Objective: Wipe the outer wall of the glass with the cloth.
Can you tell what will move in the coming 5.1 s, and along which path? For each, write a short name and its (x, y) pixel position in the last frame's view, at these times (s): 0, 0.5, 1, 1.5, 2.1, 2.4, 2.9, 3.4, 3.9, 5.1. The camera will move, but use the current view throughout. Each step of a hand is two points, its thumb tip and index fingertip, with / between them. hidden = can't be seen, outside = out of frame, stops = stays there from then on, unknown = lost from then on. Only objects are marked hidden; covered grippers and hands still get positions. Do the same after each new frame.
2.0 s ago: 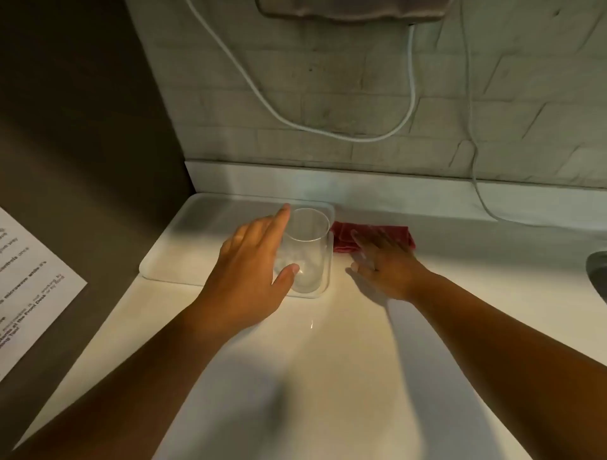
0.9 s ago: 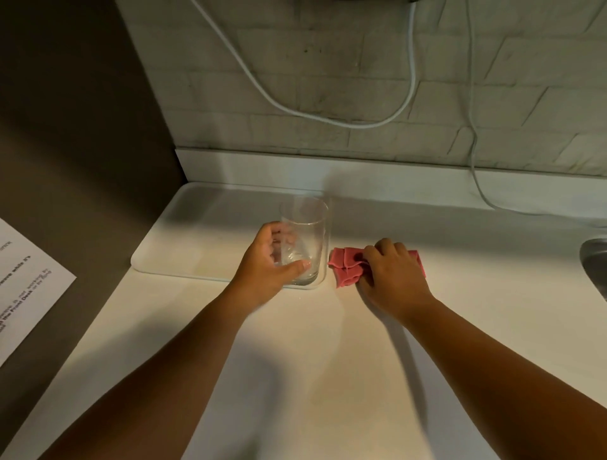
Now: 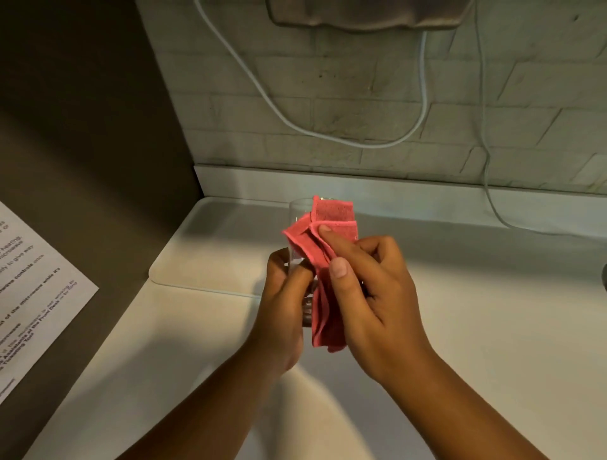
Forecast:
clear drinking glass: (313, 263) (319, 257) (317, 254) (307, 251) (301, 246) (322, 262) (311, 252) (304, 245) (300, 244) (314, 247)
pink-red cloth: (327, 268) (334, 262) (335, 268) (327, 280) (328, 288) (342, 249) (328, 262) (324, 268) (321, 269) (354, 243)
left hand: (315, 258)/(315, 250) (316, 255)/(322, 248) (311, 245)/(319, 246) (296, 237)/(308, 245) (290, 235)/(301, 241) (317, 251)/(321, 254) (306, 238)/(312, 244) (301, 231)/(301, 235) (294, 237)/(297, 239) (296, 229)/(307, 236)
right hand: (336, 260)/(329, 221) (320, 264)/(332, 208) (321, 262)/(322, 212) (311, 284)/(308, 231) (322, 267)/(321, 220) (332, 227)/(331, 180) (318, 253)/(313, 200) (312, 261)/(310, 207) (309, 269)/(297, 231) (363, 202)/(366, 161)

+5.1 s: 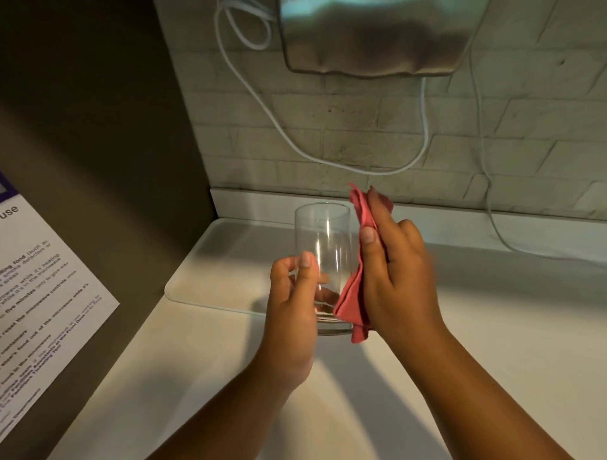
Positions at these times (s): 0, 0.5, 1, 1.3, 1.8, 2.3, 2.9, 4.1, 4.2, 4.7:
clear drinking glass: (324, 268) (314, 267) (316, 273) (325, 282) (325, 272) (318, 266) (315, 262) (320, 263) (309, 253) (329, 279)
pink-red cloth: (361, 266) (387, 273) (326, 294) (335, 265) (332, 288) (348, 292) (351, 280) (355, 275) (343, 296) (354, 269)
left hand: (308, 252)/(318, 258) (287, 253)/(328, 265) (305, 267)/(341, 276) (299, 271)/(330, 272) (310, 254)/(345, 260) (304, 252)/(340, 264) (302, 249)/(345, 261) (310, 248)/(343, 260) (298, 241)/(338, 253) (311, 265)/(351, 275)
right hand: (370, 227)/(372, 191) (401, 236)/(406, 192) (313, 302)/(300, 257) (320, 252)/(310, 216) (322, 288)/(306, 250) (343, 262)/(337, 225) (349, 243)/(345, 206) (352, 238)/(347, 202) (338, 268)/(326, 231) (355, 228)/(351, 195)

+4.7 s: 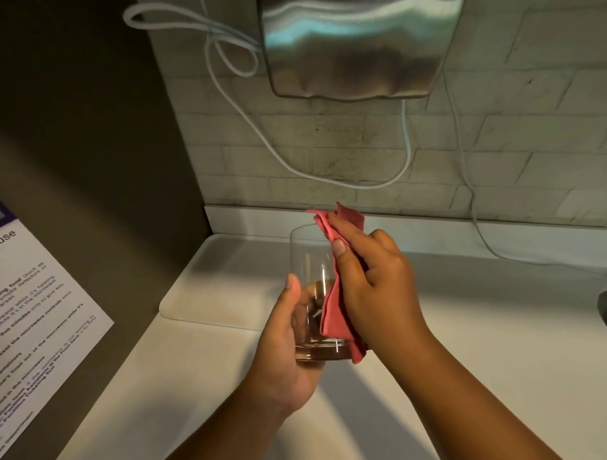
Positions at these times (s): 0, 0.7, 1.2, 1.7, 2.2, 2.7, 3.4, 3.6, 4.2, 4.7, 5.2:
clear drinking glass: (318, 292) (304, 281) (307, 285) (305, 279) (303, 277) (300, 268) (305, 279) (305, 281) (297, 270) (294, 266) (309, 276)
pink-red cloth: (340, 282) (352, 301) (320, 289) (317, 289) (317, 282) (315, 292) (352, 298) (311, 290) (311, 292) (321, 292) (334, 274)
left hand: (300, 279)/(340, 287) (273, 260)/(319, 271) (293, 272)/(323, 266) (297, 262)/(317, 264) (292, 258)/(312, 260) (289, 255)/(310, 260) (280, 258)/(317, 268) (305, 264)/(333, 274) (293, 250)/(320, 258) (285, 246)/(320, 258) (287, 256)/(316, 262)
right hand: (340, 242)/(335, 211) (358, 263)/(352, 228) (305, 277)/(295, 244) (306, 283)/(295, 243) (306, 270)/(294, 234) (307, 280)/(295, 239) (352, 262)/(347, 224) (292, 293)/(284, 263) (302, 281)/(290, 244) (310, 268)/(305, 232) (334, 238)/(331, 212)

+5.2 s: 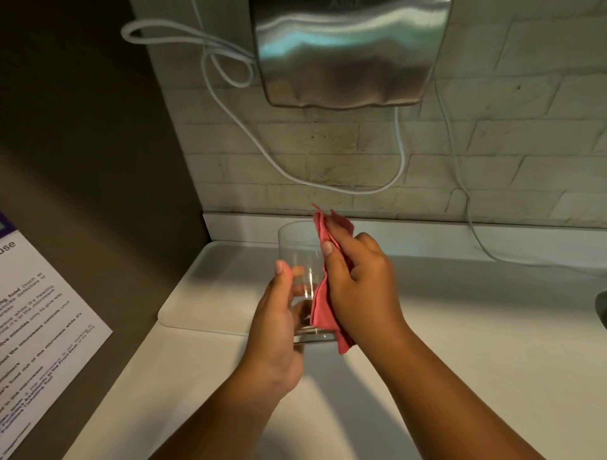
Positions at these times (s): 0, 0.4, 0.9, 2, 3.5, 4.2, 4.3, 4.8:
clear drinking glass: (305, 282) (306, 288) (283, 282) (301, 288) (304, 287) (299, 280) (301, 286) (295, 283)
pink-red cloth: (330, 279) (321, 286) (362, 283) (301, 284) (330, 276) (293, 278) (301, 284) (302, 287)
left hand: (283, 262)/(312, 267) (285, 267)/(315, 268) (263, 261)/(296, 273) (282, 266)/(317, 275) (289, 260)/(314, 270) (293, 264)/(315, 280) (286, 261)/(318, 271) (280, 255)/(313, 265)
right hand: (329, 243)/(325, 217) (309, 264)/(302, 231) (363, 240)/(361, 211) (283, 295)/(278, 262) (329, 233)/(330, 207) (279, 300)/(268, 280) (283, 281)/(275, 259) (289, 286)/(278, 254)

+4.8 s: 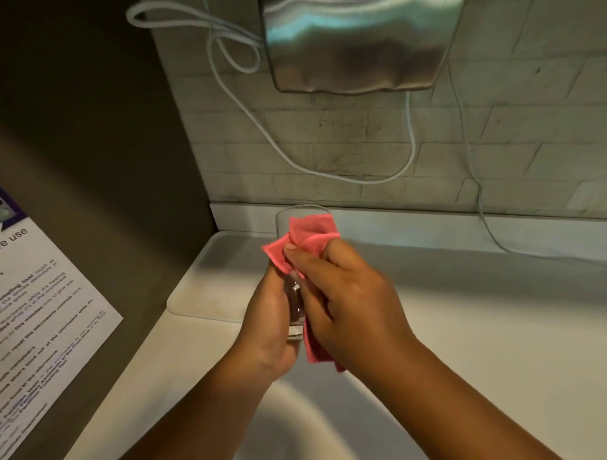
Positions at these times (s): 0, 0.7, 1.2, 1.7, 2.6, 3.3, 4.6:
clear drinking glass: (303, 272) (305, 277) (288, 270) (312, 280) (299, 276) (308, 281) (319, 262)
pink-red cloth: (311, 275) (314, 275) (322, 289) (343, 255) (302, 277) (306, 260) (357, 262)
left hand: (288, 244)/(321, 254) (298, 247)/(326, 252) (266, 227)/(317, 245) (288, 245)/(332, 254) (293, 257)/(322, 269) (295, 258)/(331, 261) (294, 234)/(331, 248)
right hand: (297, 274)/(286, 242) (305, 269)/(292, 240) (319, 271)/(311, 238) (343, 216)/(345, 186) (291, 285)/(276, 253) (299, 253)/(286, 222) (349, 250)/(349, 216)

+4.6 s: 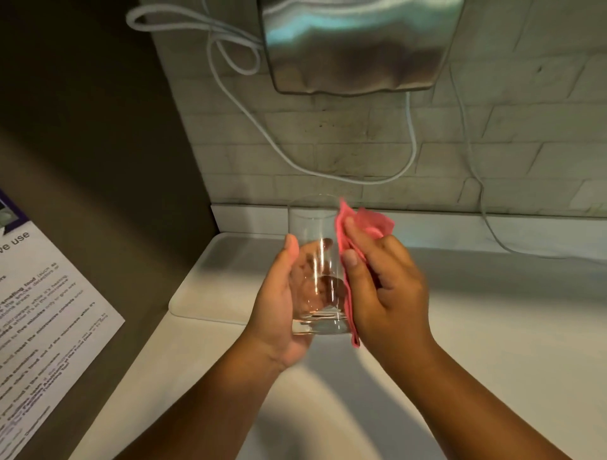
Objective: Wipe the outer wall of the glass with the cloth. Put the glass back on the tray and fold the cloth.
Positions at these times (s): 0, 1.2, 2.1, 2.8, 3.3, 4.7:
clear drinking glass: (317, 267) (307, 270) (315, 285) (324, 272) stops
pink-red cloth: (358, 264) (382, 284) (417, 320) (420, 313) (389, 319) (414, 280)
left hand: (294, 235)/(332, 249) (297, 246)/(329, 245) (332, 287)/(306, 257) (306, 293)/(292, 282) (392, 282)/(401, 288) (375, 255)/(386, 252)
right hand: (350, 252)/(349, 218) (383, 244)/(377, 232) (417, 287)/(409, 270) (417, 286)/(408, 263) (377, 345)/(363, 305) (438, 262)/(436, 253)

